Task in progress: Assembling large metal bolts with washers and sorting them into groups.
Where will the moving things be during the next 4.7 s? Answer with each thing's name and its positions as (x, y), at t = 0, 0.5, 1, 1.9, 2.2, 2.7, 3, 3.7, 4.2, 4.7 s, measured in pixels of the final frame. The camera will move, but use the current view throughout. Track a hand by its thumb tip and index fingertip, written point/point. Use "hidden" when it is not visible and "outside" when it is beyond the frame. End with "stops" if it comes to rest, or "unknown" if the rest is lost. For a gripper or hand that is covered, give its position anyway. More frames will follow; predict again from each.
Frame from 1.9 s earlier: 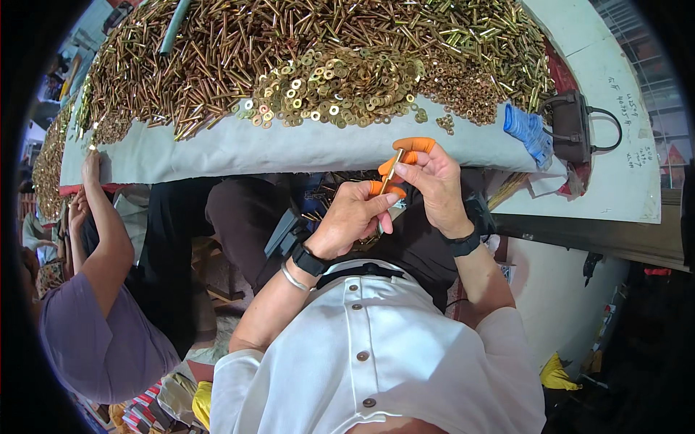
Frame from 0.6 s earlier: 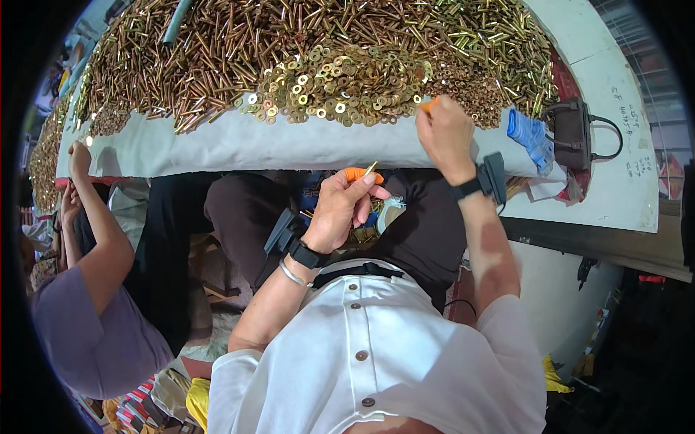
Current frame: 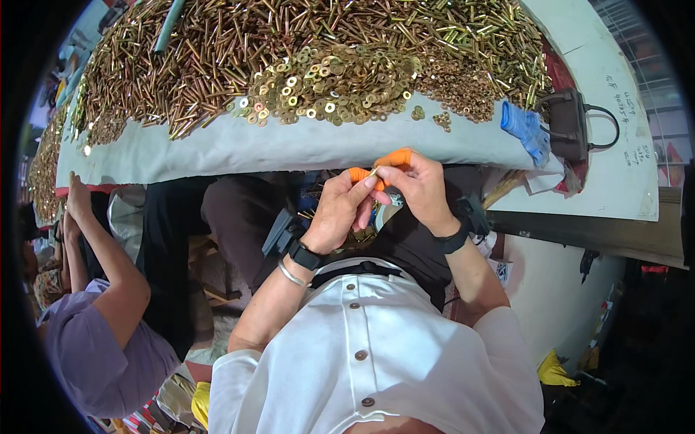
brass expansion bolt: (370, 176) (373, 178) (374, 174) (379, 175) (377, 175) (374, 176) (340, 165) (358, 173) (359, 167) (364, 167)
brass washer: (375, 170) (376, 175) (377, 172) hidden hidden hidden hidden (360, 171) (364, 167) (367, 163)
small brass nut: hidden (447, 126) (381, 168) hidden hidden hidden (342, 161) (364, 168) (361, 162) (370, 162)
left hand: (371, 176)/(378, 186) (372, 179)/(379, 190) (371, 177)/(378, 188) (379, 177)/(382, 189) (377, 173)/(380, 184) (371, 175)/(379, 185) (340, 167)/(350, 179) (354, 178)/(363, 189) (356, 168)/(365, 181) (361, 169)/(367, 178)
right hand: (385, 170)/(383, 166) (446, 129)/(454, 127) (388, 171)/(382, 160) (387, 155)/(389, 174) (394, 150)/(384, 158) (413, 150)/(396, 133) (382, 137)/(362, 122) (363, 157)/(365, 166) (365, 151)/(367, 161) (402, 71)/(409, 79)

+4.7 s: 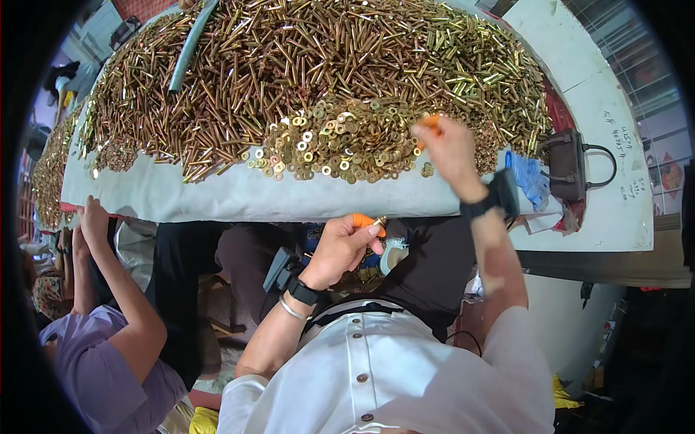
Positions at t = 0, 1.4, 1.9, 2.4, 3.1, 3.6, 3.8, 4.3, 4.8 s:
bunch of brass bolts: hidden (352, 191) (353, 188) (354, 193) (363, 195) (369, 195) (365, 192) (383, 200) (368, 216)
left hand: (375, 226)/(380, 234) (360, 172)/(376, 178) (363, 177)/(373, 180) (369, 181)/(377, 182) (374, 180)/(386, 181) (378, 188)/(388, 186) (378, 191)/(386, 188) (393, 197)/(400, 194) (380, 215)/(389, 217)
right hand: (416, 129)/(421, 136) (411, 96)/(411, 90) (412, 87)/(421, 91) (409, 89)/(416, 89) (404, 141)/(406, 147) (422, 161)/(416, 151) (444, 104)/(441, 97) (446, 95)/(443, 88) (414, 173)/(402, 170)

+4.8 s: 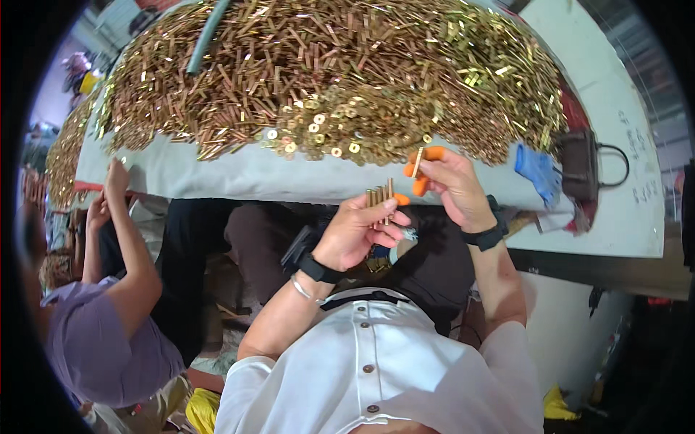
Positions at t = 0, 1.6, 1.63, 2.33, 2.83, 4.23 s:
bunch of brass bolts: (379, 201) (386, 204) (386, 202) (395, 199) (396, 204) (397, 205)
brass bolt sleeve: hidden hidden hidden (441, 130) (415, 171) hidden
left hand: (391, 200)/(400, 204) (401, 208)/(406, 212) (400, 207)/(405, 211) (405, 205)/(410, 209) (410, 208)/(415, 213) (409, 212)/(410, 214)
right hand: (426, 161)/(415, 157) (480, 104)/(484, 102) (483, 100)/(487, 96) (447, 133)/(441, 134) (418, 180)/(419, 158) (464, 126)/(456, 124)

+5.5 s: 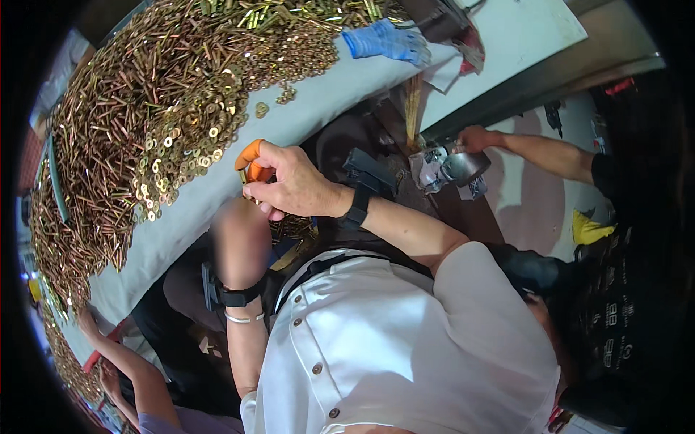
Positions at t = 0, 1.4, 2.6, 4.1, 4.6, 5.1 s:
bunch of brass bolts: hidden hidden (257, 183) (254, 187) (258, 191) (264, 198)
brass bolt sleeve: hidden hidden hidden (281, 20) (250, 130) (245, 193)
left hand: (266, 203)/(268, 206) (261, 198)/(263, 193) (270, 179)/(273, 176) (267, 184)/(270, 182) (272, 190)/(275, 193) (280, 197)/(279, 194)
right hand: (251, 187)/(248, 166) (323, 63)/(321, 63) (338, 18)/(342, 19) (281, 20)/(277, 21) (251, 131)/(242, 120) (255, 182)/(247, 182)

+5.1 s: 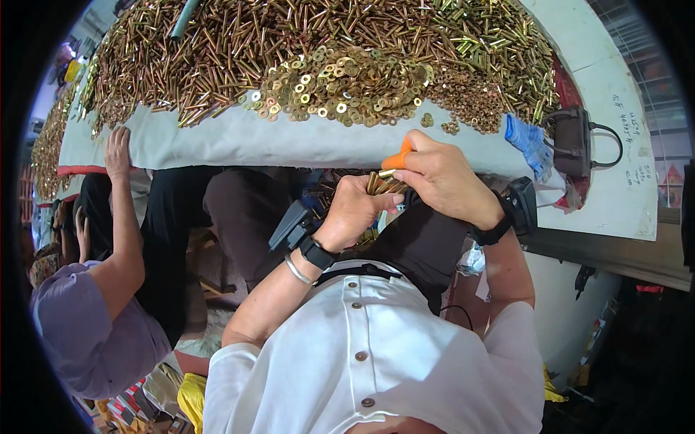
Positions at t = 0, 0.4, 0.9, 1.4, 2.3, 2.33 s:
bunch of brass bolts: (384, 186) (393, 195) (381, 188) (369, 182) stops
brass washer: hidden hidden hidden (410, 114) (393, 168) (392, 168)
left hand: (399, 196)/(397, 193) (403, 211)/(402, 205) (401, 210)/(399, 209) (385, 188)/(383, 189) (386, 179)/(386, 180) (387, 180)/(386, 181)
right hand: (404, 172)/(395, 166) (393, 179)/(394, 171) (375, 187)/(385, 183) (416, 124)/(418, 118) (402, 171)/(399, 163) (402, 171)/(397, 164)

